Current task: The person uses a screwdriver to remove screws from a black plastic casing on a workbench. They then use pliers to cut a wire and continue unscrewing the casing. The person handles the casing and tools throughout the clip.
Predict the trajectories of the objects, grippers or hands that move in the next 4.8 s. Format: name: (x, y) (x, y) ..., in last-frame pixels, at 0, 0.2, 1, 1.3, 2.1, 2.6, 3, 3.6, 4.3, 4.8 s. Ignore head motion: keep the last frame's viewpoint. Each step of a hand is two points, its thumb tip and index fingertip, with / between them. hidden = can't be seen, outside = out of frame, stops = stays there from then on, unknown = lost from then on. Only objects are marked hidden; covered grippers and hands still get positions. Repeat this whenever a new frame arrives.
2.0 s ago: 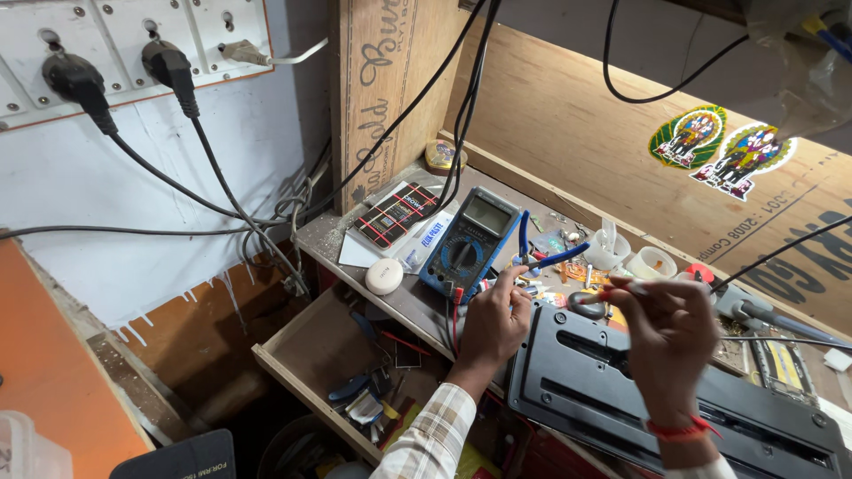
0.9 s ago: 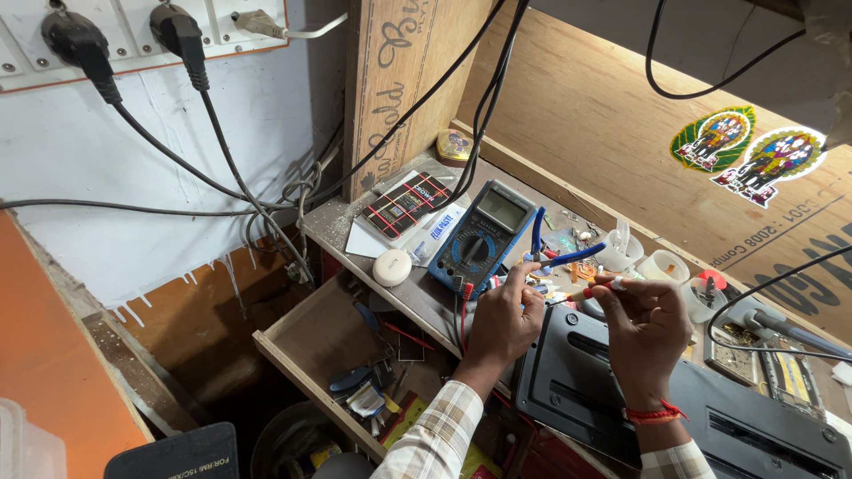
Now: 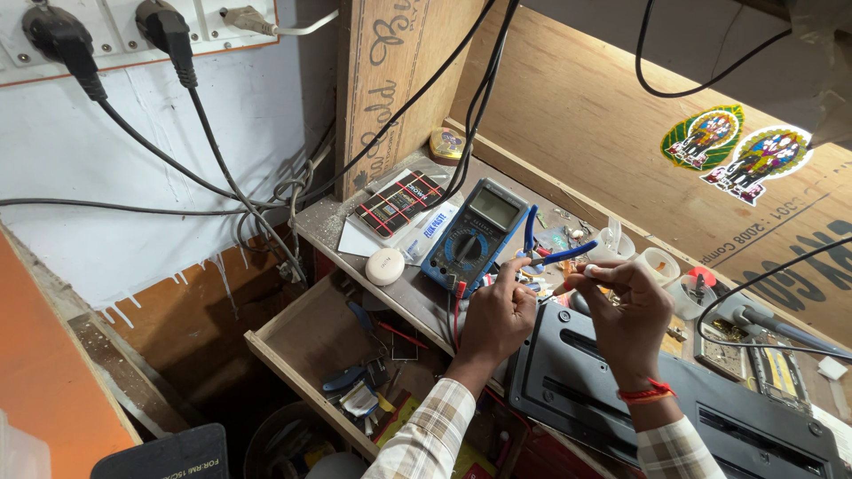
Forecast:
small red screwdriver with white cap: (564, 285) (561, 278) (567, 283) (567, 292) (545, 280) (541, 281) (530, 276) (540, 282) (550, 274) (549, 275)
right hand: (577, 277)/(593, 277) (566, 281)/(578, 274) (578, 280)/(595, 281) (571, 286)/(587, 286) (542, 280)/(557, 275) (547, 278)/(552, 270) (529, 275)/(536, 269) (546, 275)/(551, 268) (552, 273)/(566, 264) (555, 270)/(571, 265)

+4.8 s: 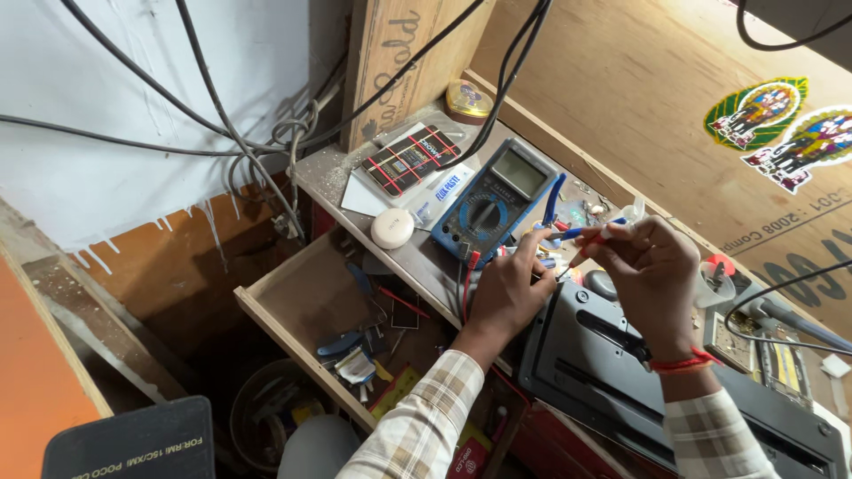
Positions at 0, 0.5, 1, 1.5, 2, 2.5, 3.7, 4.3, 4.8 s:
small red screwdriver with white cap: (584, 251) (590, 253) (571, 252) (592, 263) (591, 264) (602, 270) (592, 273) (600, 278) (645, 268)
left hand: (551, 268)/(550, 229) (552, 269)/(549, 226) (562, 279)/(555, 233) (559, 278)/(555, 235) (565, 286)/(560, 241) (570, 295)/(564, 248) (562, 290)/(558, 242) (563, 290)/(559, 242) (554, 279)/(550, 239)
right hand: (594, 246)/(613, 243) (583, 240)/(616, 240) (566, 253)/(582, 245) (588, 251)/(603, 246) (580, 259)/(613, 263) (590, 262)/(618, 264) (587, 261)/(617, 269) (605, 265)/(632, 261) (663, 247)/(687, 247)

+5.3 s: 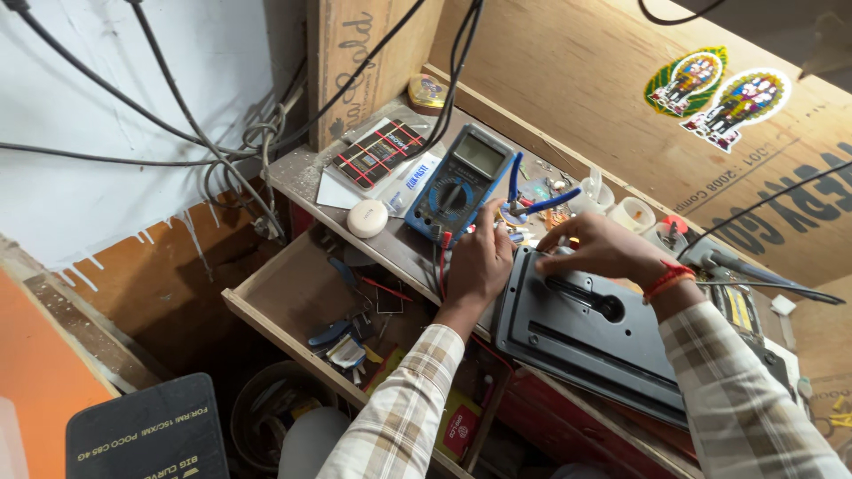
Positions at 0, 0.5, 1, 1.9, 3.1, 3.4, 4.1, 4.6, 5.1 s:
black plastic keyboard casing: (639, 339) (650, 349) (654, 350) (663, 359) (697, 369) (696, 364) (693, 360) (690, 356) (700, 364)
small red screwdriver with white cap: hidden hidden hidden hidden (711, 288) (662, 291) (635, 291) (618, 299) (617, 294)
left hand: (504, 225)/(501, 197) (498, 222)/(500, 197) (502, 279)/(500, 279) (524, 275)/(517, 276) (574, 311)/(585, 299) (574, 303)/(585, 293) (573, 301)/(582, 291) (568, 301)/(573, 292) (560, 311)/(569, 299)
right hand: (541, 268)/(541, 254) (547, 378)/(527, 254) (556, 400)/(531, 268) (583, 422)/(562, 263) (728, 282)/(738, 268) (672, 291)/(681, 278) (634, 292)/(639, 279) (606, 294)/(630, 277) (613, 288)/(639, 266)

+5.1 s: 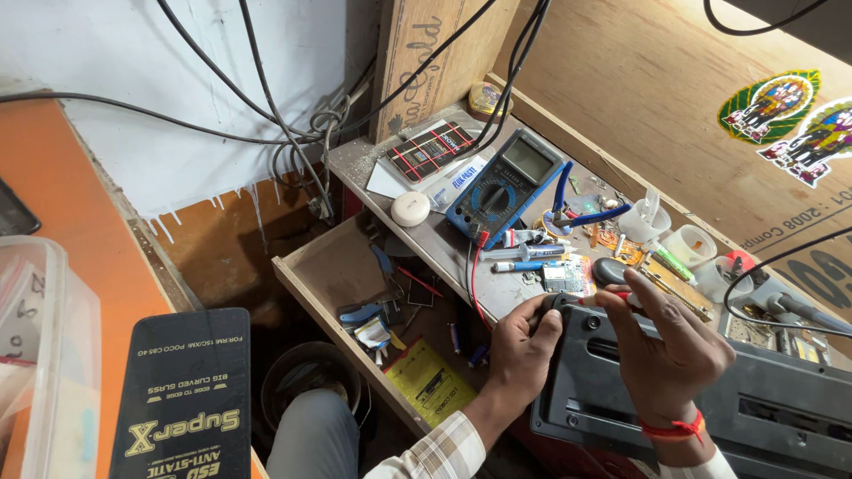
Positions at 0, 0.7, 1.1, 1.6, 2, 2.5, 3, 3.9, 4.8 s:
black plastic keyboard casing: (719, 403) (720, 409) (729, 411) (736, 412) (734, 413) (730, 409) (730, 411) (737, 415) (738, 419)
small red screwdriver with white cap: (608, 297) (603, 296) (622, 294) (637, 302) (632, 303) (632, 302) (622, 302) (625, 299) (632, 302)
left hand: (557, 314)/(570, 305) (564, 315)/(576, 307) (573, 317)/(584, 306) (577, 316)/(588, 308) (575, 318)/(587, 309) (575, 318)/(586, 307) (574, 320)/(583, 307) (575, 322)/(588, 309) (573, 323)/(588, 313)
right hand: (607, 291)/(635, 269) (618, 302)/(623, 284) (619, 300)/(640, 289) (646, 310)/(669, 305) (640, 311)/(662, 305) (633, 307)/(657, 304) (626, 311)/(639, 298) (625, 313)/(647, 297) (625, 307)/(651, 296)

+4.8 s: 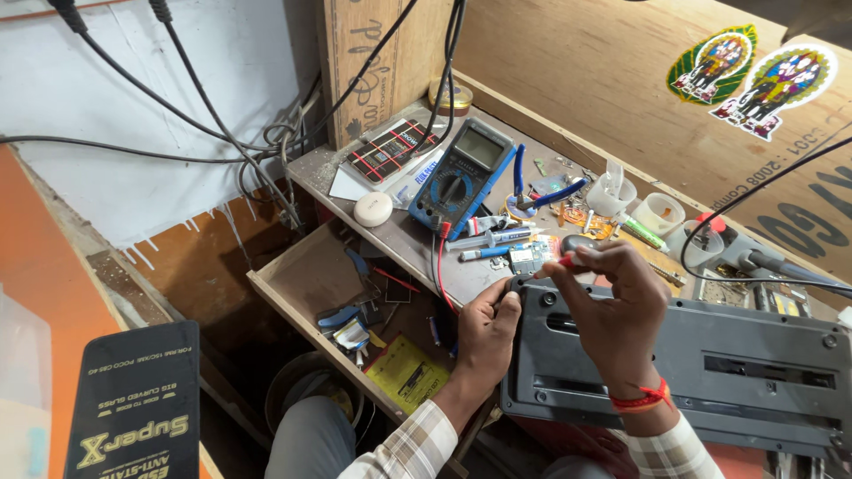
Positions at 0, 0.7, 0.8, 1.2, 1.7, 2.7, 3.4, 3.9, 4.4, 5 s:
small red screwdriver with white cap: (558, 265) (548, 264) (552, 264) (540, 264) (540, 263) (716, 328) (740, 423) (735, 420) (724, 421) (722, 412)
left hand: (516, 294)/(533, 284) (516, 292)/(531, 281) (516, 292)/(533, 282) (517, 295)/(531, 282) (517, 294)/(529, 281) (519, 299)/(532, 298) (519, 294)/(525, 287) (568, 360)/(570, 320) (458, 405)/(455, 396) (481, 382)/(465, 387)
right hand: (552, 271)/(574, 257) (544, 272)/(562, 260) (542, 265)/(566, 259) (534, 269)/(550, 257) (543, 270)/(552, 252) (729, 325)/(758, 312) (758, 417)/(770, 398) (750, 413)/(762, 393) (741, 409)/(750, 397) (735, 406)/(747, 388)

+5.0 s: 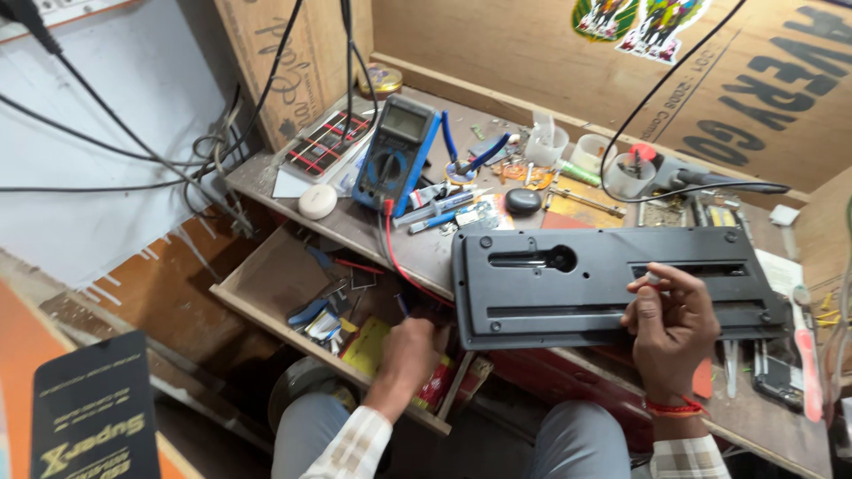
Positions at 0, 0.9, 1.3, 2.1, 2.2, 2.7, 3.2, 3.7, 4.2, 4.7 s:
black plastic keyboard casing: (615, 287) (615, 287) (615, 287) (615, 287) (615, 287) (610, 266) stops
small red screwdriver with white cap: (638, 294) (641, 283) (643, 282) (643, 282) (644, 282) (718, 226) (659, 205) (656, 204) (647, 193) (636, 197)
left hand: (446, 326)/(434, 334) (572, 194)/(561, 197) (602, 218)/(589, 217) (607, 219)/(583, 219) (607, 229)/(571, 224) (607, 253)/(588, 210) stops
right hand: (647, 285)/(654, 267) (643, 279)/(646, 261) (645, 278)/(649, 260) (647, 277)/(650, 260) (647, 277)/(650, 260) (744, 219)/(775, 227) (681, 197)/(710, 202) (679, 197)/(707, 204) (653, 198)/(669, 188) (637, 201)/(659, 200)

